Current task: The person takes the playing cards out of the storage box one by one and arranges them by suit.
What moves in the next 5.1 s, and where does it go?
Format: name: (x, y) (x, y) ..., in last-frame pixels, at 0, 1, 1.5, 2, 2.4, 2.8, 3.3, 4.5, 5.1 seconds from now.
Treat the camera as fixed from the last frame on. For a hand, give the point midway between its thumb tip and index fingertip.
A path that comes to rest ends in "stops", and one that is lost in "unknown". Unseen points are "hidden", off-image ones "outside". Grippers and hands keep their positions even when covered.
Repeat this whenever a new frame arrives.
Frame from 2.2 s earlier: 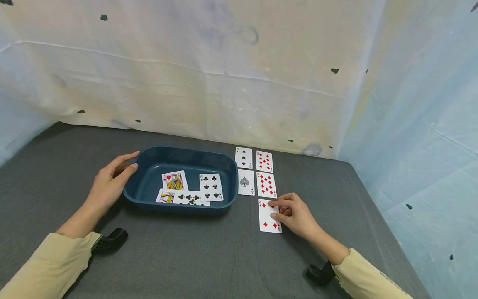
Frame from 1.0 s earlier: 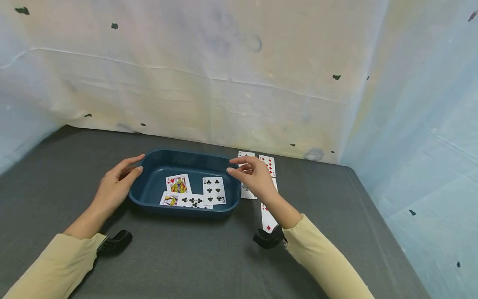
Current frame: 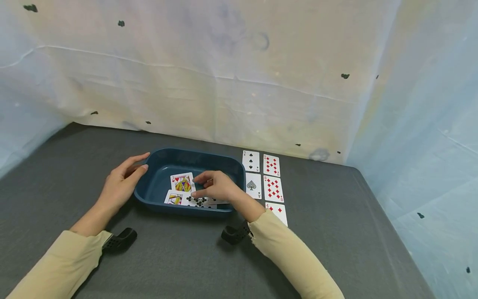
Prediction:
nine of clubs card: (197, 201) (199, 197) (201, 193) (210, 187) (221, 168) (247, 157) (281, 156) (289, 169) (289, 170)
jack of hearts card: (176, 199) (182, 190) (189, 179) (182, 191) stops
right hand: (189, 189) (191, 190) (196, 179) (207, 172) (221, 161) (246, 154) (275, 154) (288, 167) (276, 155)

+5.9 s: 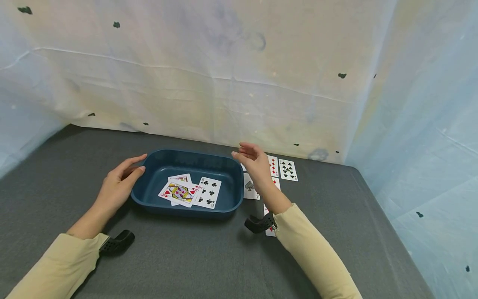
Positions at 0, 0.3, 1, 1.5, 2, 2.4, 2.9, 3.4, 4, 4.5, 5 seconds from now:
six of clubs card: (208, 193) (208, 193) (208, 193) (205, 191) (205, 194) (206, 191) (212, 168) (242, 163) (281, 172) (295, 185) (293, 193)
right hand: (233, 149) (213, 157) (198, 177) (202, 191) (204, 196) (203, 184) (209, 163) (241, 157) (280, 166) (294, 177) (292, 188)

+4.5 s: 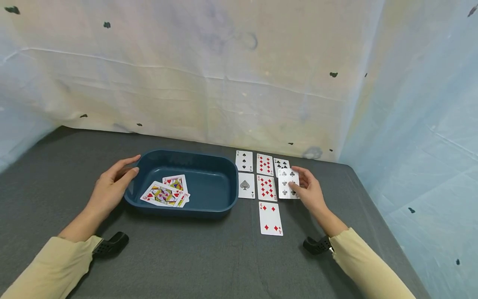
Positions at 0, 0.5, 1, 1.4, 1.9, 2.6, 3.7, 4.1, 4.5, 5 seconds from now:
six of clubs card: (288, 184) (287, 192) stops
jack of hearts card: (161, 194) (161, 194) (161, 194) (161, 194) (161, 194) (161, 194) (161, 194) (155, 197) (163, 192) (172, 182)
right hand: (288, 175) (287, 186) (286, 189) (277, 177) (250, 163) (202, 157) (166, 183) (164, 192) (170, 189) (181, 171)

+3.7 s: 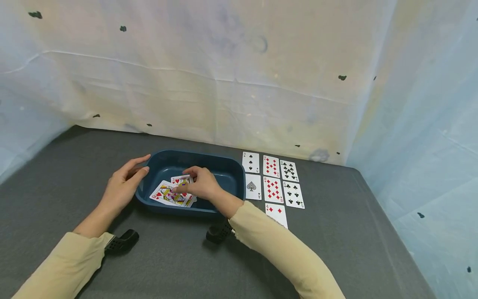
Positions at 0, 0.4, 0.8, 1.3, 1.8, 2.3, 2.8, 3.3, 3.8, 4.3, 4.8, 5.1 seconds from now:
jack of hearts card: (170, 194) (170, 194) (178, 189) (190, 179) (218, 173) (253, 170) (285, 169) (301, 170) (308, 171) stops
right hand: (174, 182) (172, 191) (179, 189) (189, 171) (215, 166) (252, 163) (285, 162) (302, 165) (310, 167) (311, 169) (309, 173) (308, 175)

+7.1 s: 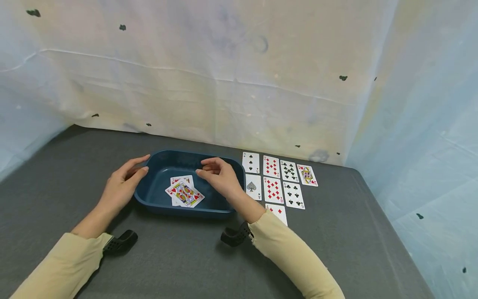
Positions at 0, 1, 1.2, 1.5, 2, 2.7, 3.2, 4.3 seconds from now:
king of hearts card: (184, 194) (188, 191) (189, 189) (193, 185) (208, 168) (241, 175) (270, 181) (316, 194)
right hand: (196, 169) (185, 192) (186, 189) (190, 178) (203, 168) (238, 175) (267, 182) (313, 194)

